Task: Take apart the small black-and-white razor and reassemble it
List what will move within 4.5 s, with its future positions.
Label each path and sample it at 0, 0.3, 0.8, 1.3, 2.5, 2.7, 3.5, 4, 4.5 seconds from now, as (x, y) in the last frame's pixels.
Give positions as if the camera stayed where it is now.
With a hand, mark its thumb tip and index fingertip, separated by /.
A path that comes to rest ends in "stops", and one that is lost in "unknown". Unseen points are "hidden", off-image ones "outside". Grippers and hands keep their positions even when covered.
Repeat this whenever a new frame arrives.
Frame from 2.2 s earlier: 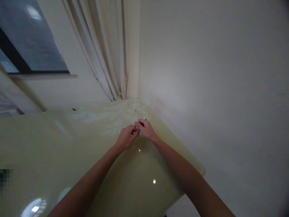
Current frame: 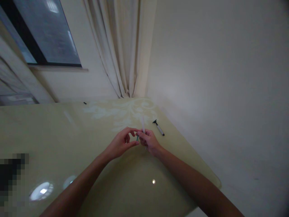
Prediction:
small razor blade cartridge: (138, 138) (137, 138) (136, 137) (129, 130) (131, 133) (128, 129) (130, 133) (129, 130) (129, 129)
left hand: (139, 142)/(139, 132) (139, 141)/(139, 133) (138, 140)/(138, 133) (131, 135)/(130, 127) (132, 137)/(132, 128) (131, 135)/(130, 127) (132, 138)/(132, 129) (131, 136)/(130, 128) (131, 135)/(130, 128)
right hand: (137, 132)/(137, 135) (136, 133)/(137, 136) (135, 135)/(138, 138) (141, 129)/(137, 126) (139, 132)/(135, 127) (138, 135)/(133, 131) (138, 134)/(134, 133) (138, 138)/(132, 138) (137, 136)/(133, 135)

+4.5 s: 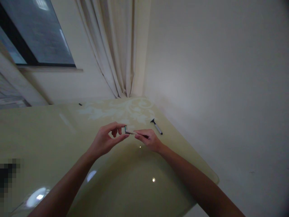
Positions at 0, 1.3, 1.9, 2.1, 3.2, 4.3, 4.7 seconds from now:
pale toothbrush with dark bristles: (137, 134) (140, 128) (138, 129) (139, 128) (135, 134) stops
right hand: (135, 136)/(131, 135) (139, 130)/(134, 127) (137, 131)/(133, 128) (137, 131)/(133, 128) (135, 133)/(132, 130) stops

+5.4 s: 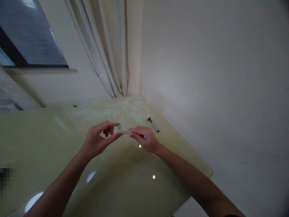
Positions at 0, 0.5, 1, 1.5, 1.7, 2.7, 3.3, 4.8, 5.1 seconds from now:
small razor blade cartridge: (120, 128) (120, 128) (121, 129) (122, 131) (121, 130) (122, 130) (121, 131) (139, 136) (144, 124)
pale toothbrush with dark bristles: (131, 133) (131, 133) (133, 132) (134, 130) (135, 128) (134, 130) (134, 130) (160, 114) (162, 119)
left hand: (121, 133)/(120, 126) (122, 134)/(120, 127) (122, 135)/(122, 127) (123, 135)/(122, 128) (123, 135)/(121, 127) (124, 136)/(122, 128) (123, 136)/(122, 128) (140, 139)/(138, 133) (145, 126)/(143, 123)
right hand: (131, 132)/(128, 130) (131, 132)/(128, 130) (131, 132)/(128, 130) (131, 131)/(128, 130) (132, 131)/(129, 129) (132, 131)/(129, 130) (131, 132)/(129, 131) (156, 114)/(153, 116) (158, 120)/(157, 123)

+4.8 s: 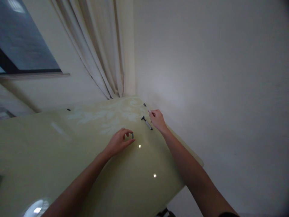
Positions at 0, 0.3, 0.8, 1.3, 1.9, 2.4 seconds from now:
small razor blade cartridge: (133, 136) (139, 124) (139, 125) (138, 126) (101, 137) (100, 136)
black-and-white razor handle: (147, 123) (147, 123) (147, 123) (148, 123) (121, 130) (106, 134)
pale toothbrush with dark bristles: (150, 112) (154, 118) (153, 120) (151, 120) stops
left hand: (134, 138)/(132, 133) (140, 125)/(138, 122) (141, 127)/(137, 124) (140, 129)/(137, 126) (100, 138)/(98, 136) (100, 138)/(100, 134)
right hand: (150, 113)/(147, 115) (152, 119)/(152, 122) (153, 120)/(152, 120) (147, 120)/(151, 122) (122, 128)/(124, 129) (107, 130)/(112, 132)

